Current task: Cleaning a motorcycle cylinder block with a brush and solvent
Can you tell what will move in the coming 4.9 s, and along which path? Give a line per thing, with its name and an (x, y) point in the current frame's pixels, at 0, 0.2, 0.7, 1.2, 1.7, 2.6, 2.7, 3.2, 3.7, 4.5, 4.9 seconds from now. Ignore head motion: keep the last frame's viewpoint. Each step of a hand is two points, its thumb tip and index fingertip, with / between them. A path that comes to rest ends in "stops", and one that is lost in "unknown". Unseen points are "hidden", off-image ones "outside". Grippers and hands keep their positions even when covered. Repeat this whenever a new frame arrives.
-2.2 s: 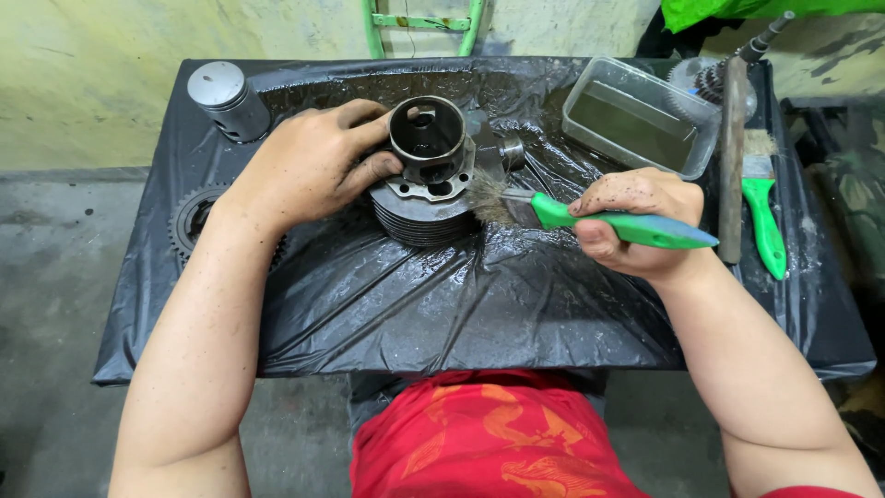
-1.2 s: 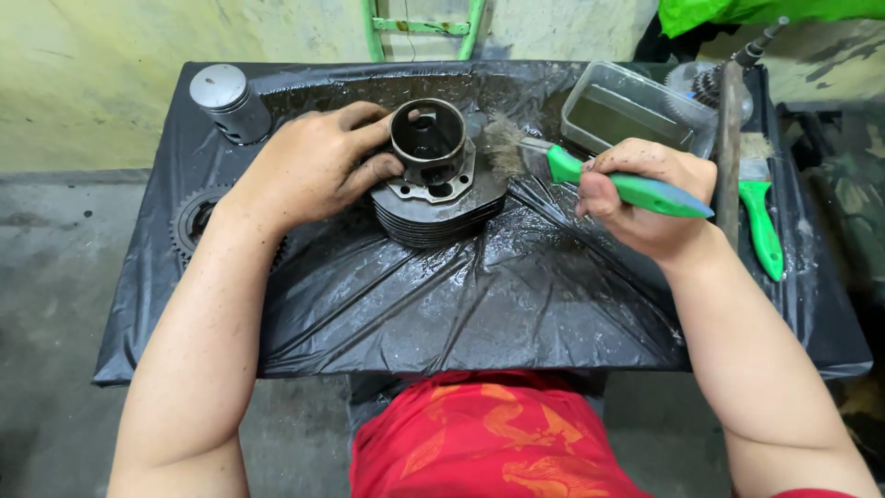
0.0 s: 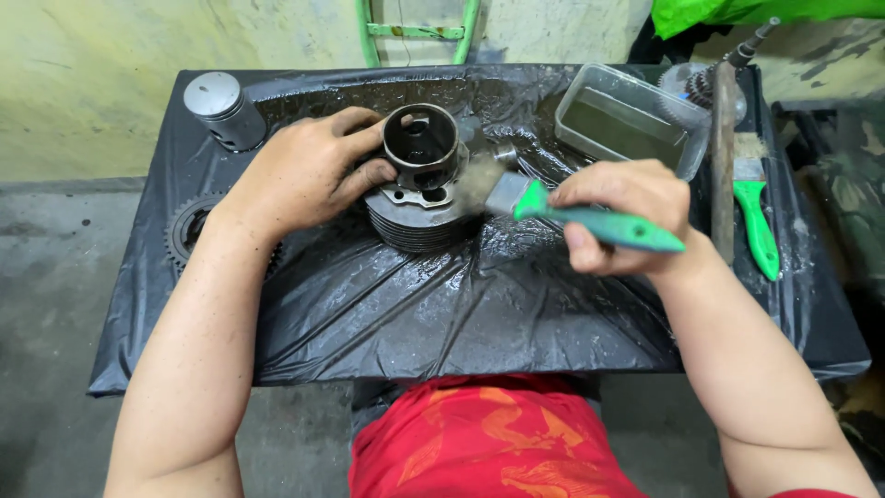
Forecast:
green-handled paintbrush: (556, 209) (557, 200) (551, 217) (559, 204) (572, 170) (565, 158) (561, 198) (564, 199) (573, 166) (566, 193) (564, 201)
right hand: (563, 227)/(558, 209) (565, 221)/(562, 210) (555, 235)/(549, 224) (566, 218)/(560, 210) (573, 182)/(564, 164) (568, 183)/(564, 167) (571, 211)/(557, 206) (570, 213)/(562, 202) (576, 175)/(570, 161) (569, 207)/(558, 191) (568, 217)/(563, 205)

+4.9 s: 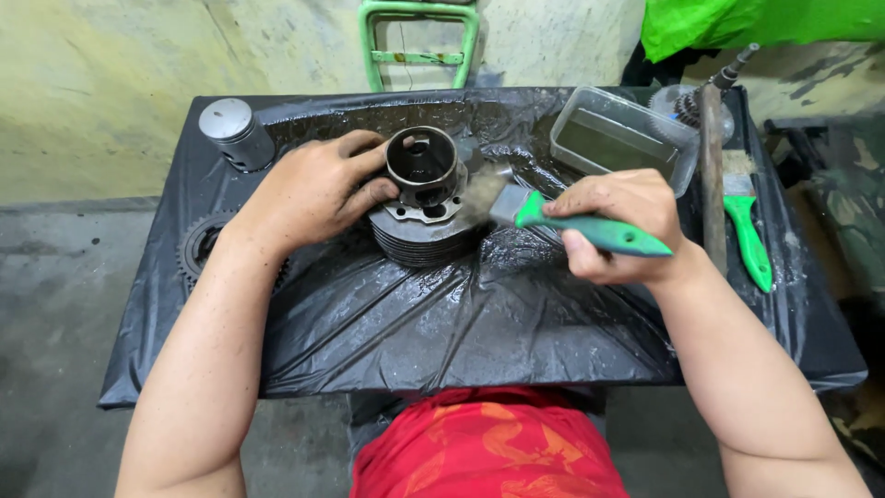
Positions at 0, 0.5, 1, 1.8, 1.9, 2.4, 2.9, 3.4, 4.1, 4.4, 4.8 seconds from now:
green-handled paintbrush: (556, 217) (558, 207) (554, 221) (553, 232) (546, 245) (546, 243) (550, 232) (557, 216) (546, 243) stops
right hand: (559, 232)/(555, 221) (563, 218)/(557, 209) (560, 237)/(555, 224) (558, 245)/(552, 235) (555, 255)/(546, 247) (552, 256)/(546, 248) (557, 242)/(550, 236) (561, 228)/(557, 219) (556, 251)/(547, 249) (552, 260)/(546, 256) (552, 261)/(548, 254)

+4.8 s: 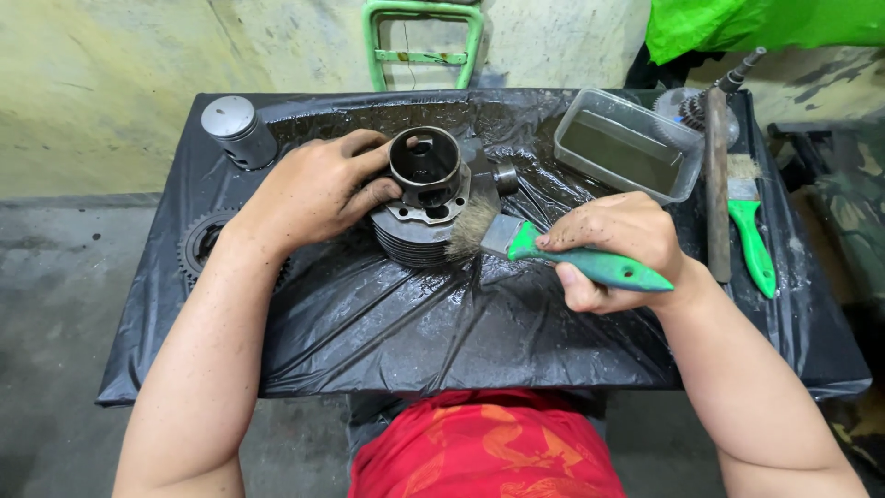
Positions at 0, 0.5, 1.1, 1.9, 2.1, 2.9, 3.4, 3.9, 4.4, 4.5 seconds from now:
green-handled paintbrush: (550, 249) (550, 252) (550, 249) (553, 242) (551, 260) (550, 260) (543, 269) (542, 269) (548, 261) (547, 261)
right hand: (557, 262)/(552, 254) (552, 267)/(549, 257) (557, 260)/(549, 256) (560, 253)/(552, 252) (561, 268)/(552, 266) (554, 272)/(549, 268) (548, 286)/(542, 276) (541, 280)/(541, 277) (546, 268)/(549, 269) (549, 269)/(546, 267)

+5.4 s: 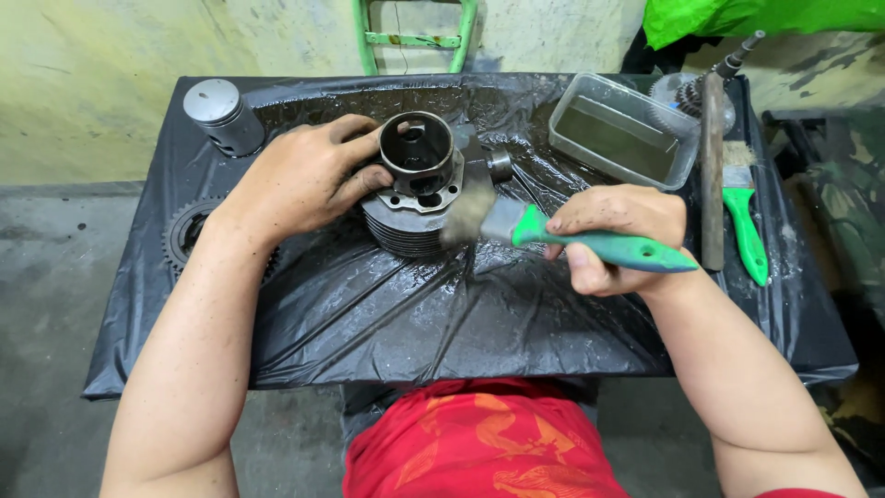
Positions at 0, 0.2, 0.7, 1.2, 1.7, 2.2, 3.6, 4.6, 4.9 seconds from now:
green-handled paintbrush: (557, 232) (570, 219) (559, 223) (562, 190) (544, 239) (542, 240) (551, 221) (557, 217) (558, 227)
right hand: (561, 243)/(557, 242) (565, 221)/(570, 223) (564, 228)/(567, 229) (561, 200)/(570, 193) (542, 255)/(541, 250) (546, 258)/(541, 246) (548, 231)/(552, 231) (551, 219)/(567, 227) (554, 225)/(567, 234)

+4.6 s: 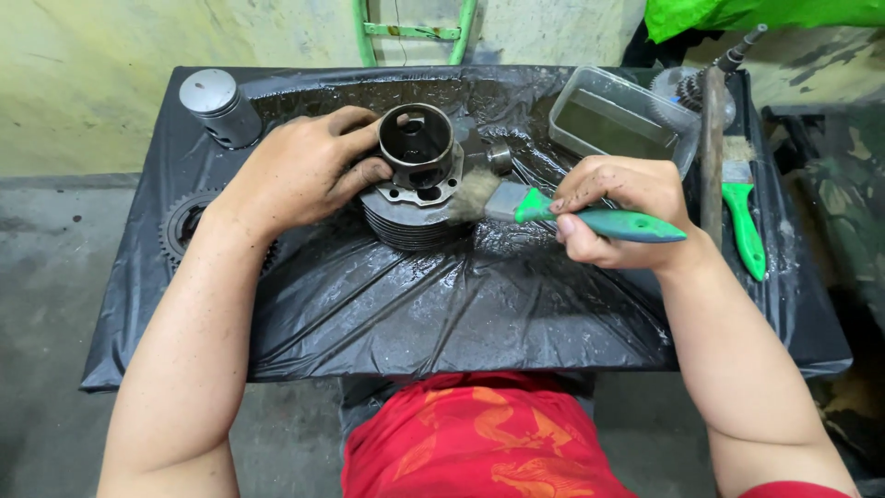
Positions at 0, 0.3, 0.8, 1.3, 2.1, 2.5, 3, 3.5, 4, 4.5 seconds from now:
green-handled paintbrush: (557, 210) (559, 220) (556, 207) (558, 216) (560, 215) (554, 212) (563, 186) (550, 197) (560, 193) (561, 202)
left hand: (391, 166)/(388, 139) (391, 167)/(391, 137) (392, 165)/(392, 136) (392, 164)/(393, 137) (393, 164)/(392, 138) (391, 164)/(393, 135) (391, 164)/(394, 133) (415, 259)/(406, 116) (426, 257)/(415, 119) (423, 252)/(414, 118)
right hand: (552, 213)/(568, 220) (555, 219)/(567, 227) (553, 204)/(555, 202) (556, 219)/(555, 223) (558, 217)/(556, 217) (555, 212)/(552, 211) (558, 188)/(560, 188) (542, 201)/(543, 196) (563, 193)/(560, 194) (559, 194)/(565, 206)

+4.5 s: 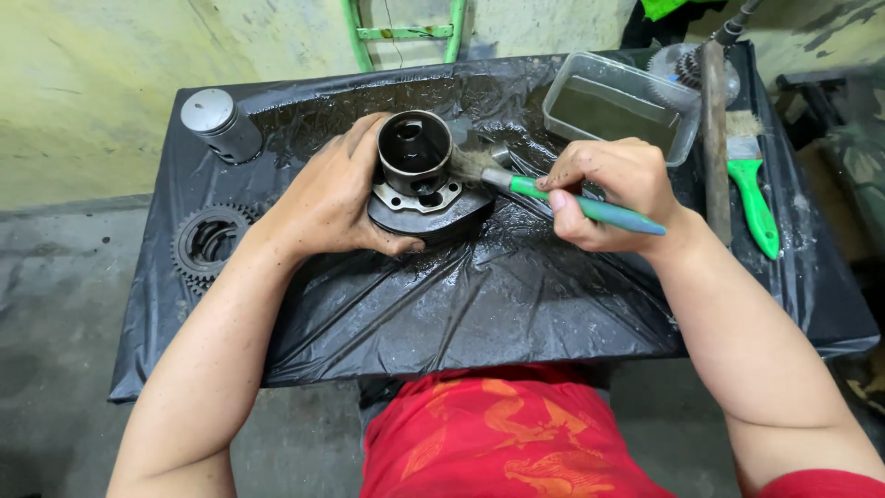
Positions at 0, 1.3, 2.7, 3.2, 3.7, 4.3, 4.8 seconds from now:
green-handled paintbrush: (550, 194) (550, 164) (536, 170) (533, 209) (536, 187) (530, 209) (538, 177)
left hand: (419, 252)/(400, 121) (413, 243)/(394, 120) (411, 244)/(393, 119) (416, 231)/(401, 97) (410, 227)/(401, 107) stops
right hand: (547, 186)/(556, 198) (533, 162)/(548, 162) (525, 182)/(538, 173) (524, 238)/(530, 207) (525, 207)/(531, 187) (527, 233)/(529, 206) (533, 191)/(535, 172)

